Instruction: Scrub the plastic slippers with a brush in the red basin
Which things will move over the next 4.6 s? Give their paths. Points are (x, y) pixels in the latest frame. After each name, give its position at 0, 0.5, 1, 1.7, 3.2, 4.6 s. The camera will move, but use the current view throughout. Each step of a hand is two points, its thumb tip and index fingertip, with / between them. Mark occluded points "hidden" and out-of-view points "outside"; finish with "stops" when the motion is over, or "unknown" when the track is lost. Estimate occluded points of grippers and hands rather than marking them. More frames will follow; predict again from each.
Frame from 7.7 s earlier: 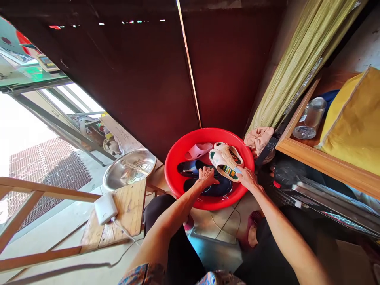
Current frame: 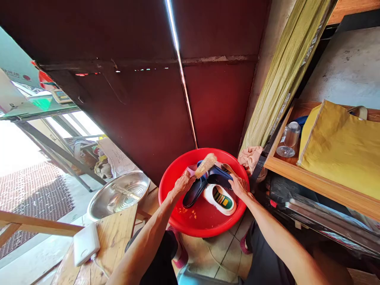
scrub brush with blue handle: (202, 169) (199, 167) (220, 174) (197, 162) (201, 168) (222, 184)
left hand: (194, 178)/(193, 178) (190, 175)/(189, 178) (208, 183)/(207, 181) (194, 172)/(192, 173) (191, 172)/(191, 172) (209, 197)/(210, 192)
right hand: (230, 181)/(228, 176) (233, 180)/(230, 174) (233, 178)/(232, 175) (229, 178)/(228, 173) (234, 182)/(235, 179) (232, 184)/(233, 186)

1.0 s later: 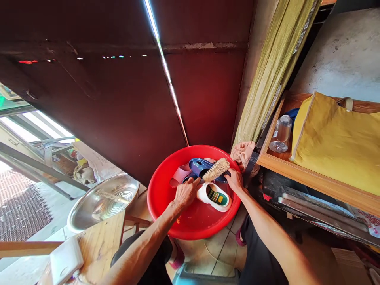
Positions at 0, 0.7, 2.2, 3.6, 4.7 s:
scrub brush with blue handle: (213, 173) (188, 162) (193, 167) (215, 182) (218, 193)
navy plastic slipper: (207, 169) (211, 173) (218, 175) (212, 173) (208, 177)
left hand: (200, 183)/(199, 181) (185, 173)/(183, 173) (182, 173)/(183, 172) (202, 198)/(203, 192) (202, 204)/(206, 199)
right hand: (226, 175)/(225, 172) (223, 176)/(221, 170) (228, 179)/(229, 176) (226, 181)/(227, 183) (224, 182)/(226, 185)

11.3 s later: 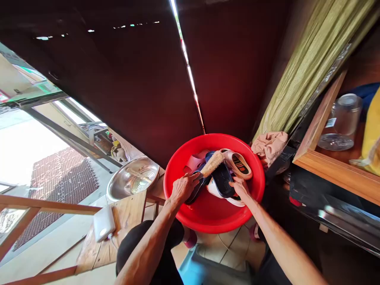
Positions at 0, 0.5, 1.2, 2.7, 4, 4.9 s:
scrub brush with blue handle: (210, 166) (215, 165) (209, 165) (200, 170) hidden (218, 185)
navy plastic slipper: (221, 174) (225, 177) (227, 179) (226, 178) (226, 182) (222, 178)
left hand: (198, 180)/(200, 173) (204, 181)/(204, 175) (197, 177)/(197, 174) (198, 181)/(194, 181) unknown
right hand: (230, 183)/(232, 184) (232, 184)/(232, 185) (235, 184)/(232, 183) (239, 182)/(239, 185) (227, 195)/(233, 195) (225, 199)/(232, 196)

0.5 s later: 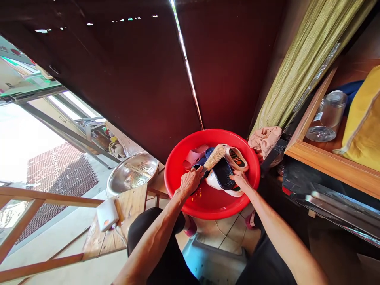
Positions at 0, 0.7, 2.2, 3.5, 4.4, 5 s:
scrub brush with blue handle: (213, 159) (206, 159) (198, 164) hidden (216, 179) (221, 173)
left hand: (202, 173)/(202, 169) (195, 170)/(195, 168) (196, 173)/(192, 174) unknown
right hand: (229, 177)/(229, 177) (232, 177)/(229, 176) (235, 175)/(235, 177) (223, 186)/(229, 186) (222, 190)/(228, 187) unknown

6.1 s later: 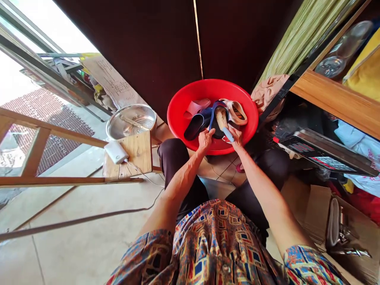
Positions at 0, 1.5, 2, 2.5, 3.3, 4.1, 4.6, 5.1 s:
scrub brush with blue handle: hidden (228, 137) (228, 137) (228, 137) (219, 122) (214, 115) (202, 113) (199, 117)
navy plastic slipper: (218, 118) (220, 115) (221, 113) (217, 116) (207, 111) (204, 111) (207, 112) hidden
left hand: (213, 130)/(212, 137) (213, 136)/(211, 141) (213, 135)/(212, 139) (214, 133)/(212, 138) (208, 128)/(208, 130) (203, 122)/(201, 122) (200, 115)/(202, 122) (208, 119)/(209, 123)

